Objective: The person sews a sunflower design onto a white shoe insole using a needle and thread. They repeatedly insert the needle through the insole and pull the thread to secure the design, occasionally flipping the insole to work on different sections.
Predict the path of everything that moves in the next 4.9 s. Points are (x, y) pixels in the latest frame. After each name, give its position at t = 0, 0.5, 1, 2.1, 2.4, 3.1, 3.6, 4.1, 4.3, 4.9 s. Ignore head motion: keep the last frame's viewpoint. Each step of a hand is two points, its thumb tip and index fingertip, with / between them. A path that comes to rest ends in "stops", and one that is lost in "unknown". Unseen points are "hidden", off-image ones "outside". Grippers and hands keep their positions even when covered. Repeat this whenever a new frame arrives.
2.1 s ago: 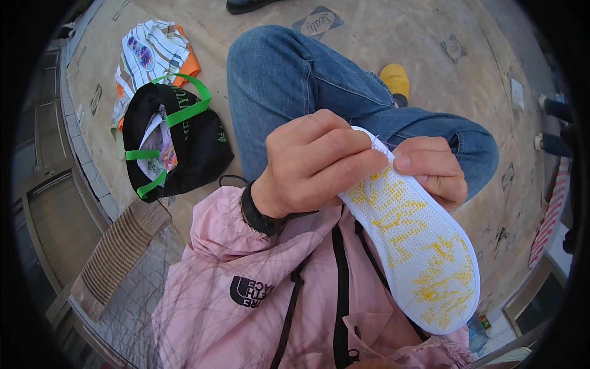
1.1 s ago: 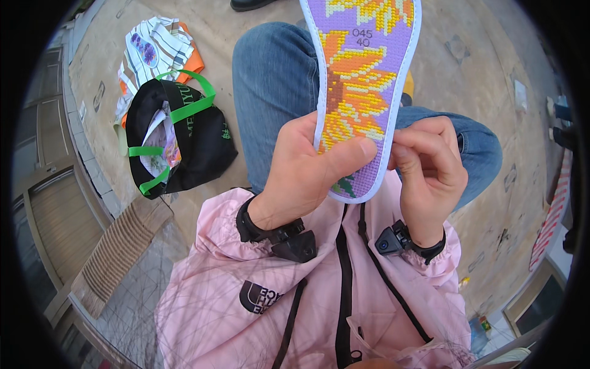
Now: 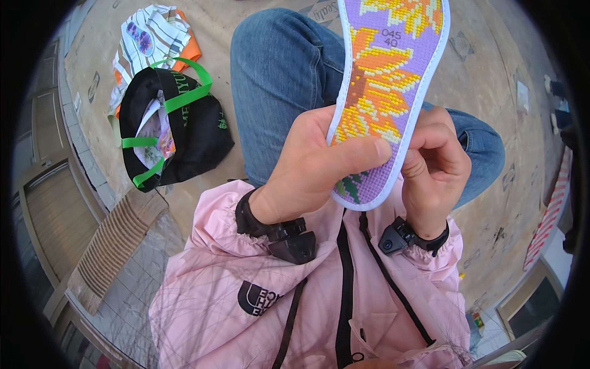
sunflower embroidered insole: (385, 78) (393, 81) (391, 85) (389, 81) (388, 82) (379, 77) (379, 78) (363, 56) (235, 28) (153, 32)
needle with purple thread: hidden hidden hidden hidden hidden hidden hidden (399, 142) (394, 97) (383, 105)
left hand: (383, 146)/(393, 123) (381, 150)/(394, 135) (380, 152)/(390, 135) (381, 155)/(386, 124) (380, 153)/(389, 126) (375, 149)/(382, 120) (373, 151)/(381, 123) (358, 111)/(356, 94) (258, 57)/(251, 49) (184, 62)/(179, 55)
right hand: (390, 148)/(401, 145) (388, 146)/(401, 147) (386, 148)/(397, 148) (385, 154)/(392, 149) (386, 154)/(392, 150) (387, 150)/(393, 138) (391, 142)/(400, 135) (424, 158)/(438, 157) (553, 219)/(543, 222) (546, 245)/(545, 243)

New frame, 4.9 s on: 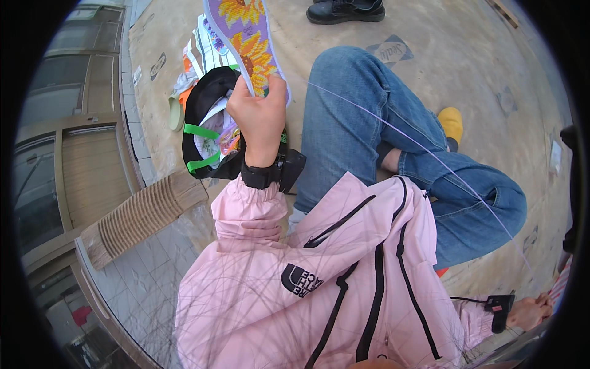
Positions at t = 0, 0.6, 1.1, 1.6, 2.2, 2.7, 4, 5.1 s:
sunflower embroidered insole: (249, 39) (470, 207) (460, 236) (410, 81) (420, 109) (421, 112) (491, 230) (367, 82)
needle with purple thread: (429, 152) (426, 153) (418, 154) (434, 153) (431, 167) (432, 165) (435, 161) (453, 156)
left hand: (273, 75)/(268, 67) (396, 154)/(409, 137) (409, 175)/(422, 167) (416, 144)/(415, 127) (424, 163)/(425, 139) (425, 163)/(424, 140) (425, 181)/(431, 167) (374, 125)/(382, 113)
right hand: (548, 307)/(548, 304) (447, 185)/(455, 151) (438, 207)/(443, 177) (447, 173)/(453, 167) (433, 184)/(442, 174) (433, 183)/(440, 173) (427, 194)/(440, 177) (553, 213)/(548, 224)

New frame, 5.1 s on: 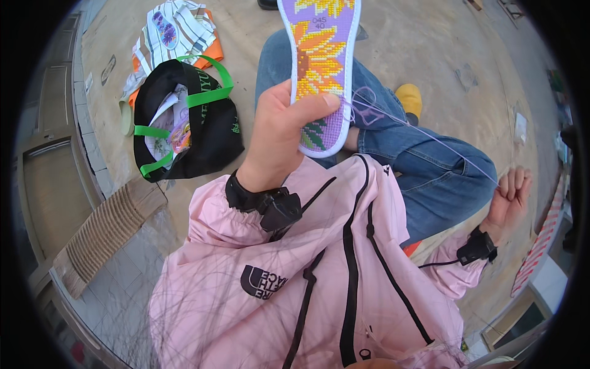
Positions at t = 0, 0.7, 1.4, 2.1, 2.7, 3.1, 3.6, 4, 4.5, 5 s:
sunflower embroidered insole: (321, 55) (343, 66) (399, 101) (394, 100) (402, 100) (405, 105) (401, 102) (394, 99) (391, 98) (378, 80)
needle with purple thread: (415, 129) (442, 172) hidden hidden hidden hidden hidden hidden hidden (403, 151)
left hand: (330, 99)/(338, 87) (349, 114)/(353, 94) (403, 162)/(402, 133) (397, 160)/(401, 128) (400, 162)/(408, 135) (395, 159)/(405, 144) (396, 163)/(402, 139) (389, 157)/(399, 140) (391, 154)/(394, 127) (381, 128)/(381, 109)
right hand: (527, 176)/(523, 187) (527, 189)/(522, 187) (421, 138)/(419, 143) (401, 151)/(408, 152) (402, 155)/(408, 157) (401, 156)/(405, 159) (400, 161)/(403, 160) (400, 160)/(403, 153) (395, 148)/(403, 145) (421, 159)/(428, 161)

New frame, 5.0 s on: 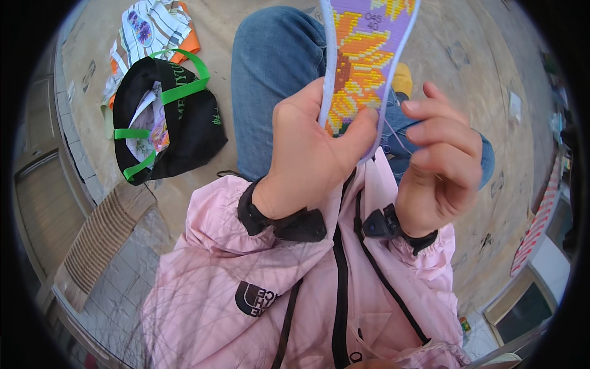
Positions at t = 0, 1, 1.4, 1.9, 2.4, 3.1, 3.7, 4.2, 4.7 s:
sunflower embroidered insole: (363, 55) (319, 3) (381, 213) (384, 238) (391, 238) (339, 117) (357, 203) (369, 213) (367, 217)
needle with purple thread: (396, 137) (389, 101) (370, 121) (378, 125) (392, 120) (465, 170) (387, 129) (377, 132) (392, 119)
left hand: (369, 110)/(368, 88) (267, 67)/(264, 54) (350, 151)/(361, 136) (360, 176)/(370, 160) (353, 176)/(363, 160) (260, 75)/(238, 58) (348, 126)/(362, 148) (351, 145)/(365, 155) (343, 160)/(358, 163)
right hand: (418, 146)/(427, 148) (533, 186)/(532, 182) (381, 134)/(381, 115) (382, 104)/(383, 106) (438, 83)/(436, 86) (526, 200)/(526, 197) (421, 136)/(416, 96) (385, 112)/(385, 114) (414, 90)/(410, 88)

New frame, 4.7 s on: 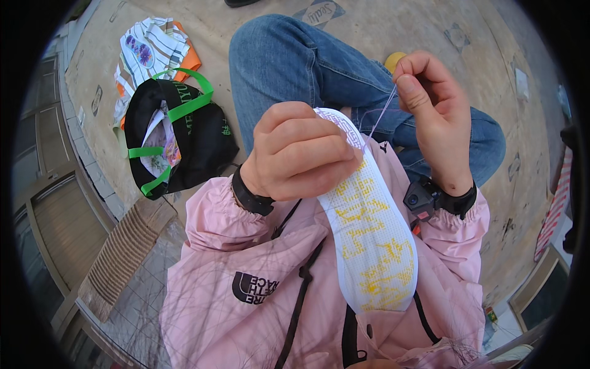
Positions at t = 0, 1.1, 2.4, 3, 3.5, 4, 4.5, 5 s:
sunflower embroidered insole: (367, 212) (364, 211) (363, 197) (317, 119) (299, 148) (301, 152) (275, 48) (308, 61)
needle with purple thread: (383, 111) (371, 121) (388, 117) (484, 166) (453, 158) (456, 163) (390, 129) (366, 131)
left hand: (340, 158)/(352, 159) (347, 145)/(358, 165) (323, 147)/(335, 138) (244, 97)/(222, 86) (239, 113)/(225, 101) (240, 107)/(223, 98) (309, 106)/(299, 84) (336, 132)/(323, 89)
right hand: (401, 77)/(397, 77) (388, 112)/(390, 109) (446, 108)/(451, 103) (543, 199)/(543, 199) (541, 204)/(542, 204) (538, 205)/(538, 205) (466, 138)/(465, 137) (390, 137)/(396, 127)

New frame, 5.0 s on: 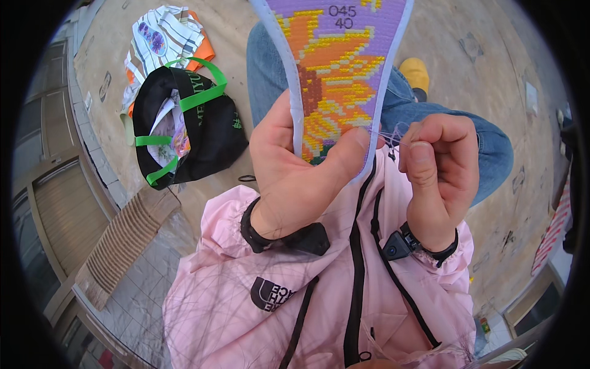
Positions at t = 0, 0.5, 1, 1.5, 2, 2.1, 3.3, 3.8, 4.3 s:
sunflower embroidered insole: (339, 60) (335, 64) (345, 68) (362, 65) (376, 65) (396, 92) (423, 66) (413, 68) (340, 50)
needle with purple thread: (391, 137) (385, 127) (375, 130) (376, 130) (372, 128) (364, 102) (383, 120) (399, 148) (435, 130)
left hand: (363, 135)/(351, 90) (358, 129)/(340, 87) (364, 135)/(343, 90) (366, 139)/(345, 100) (363, 132)/(346, 120) (361, 133)/(350, 125) (364, 121)/(360, 114) (385, 146)/(389, 108) (354, 112)/(354, 79)
right hand: (415, 145)/(420, 134) (402, 131)/(412, 124) (385, 138)/(393, 132) (389, 139)/(393, 129) (387, 137)/(390, 130) (385, 136)/(389, 130) (387, 135)/(391, 124) (410, 115)/(388, 111) (539, 157)/(536, 167)

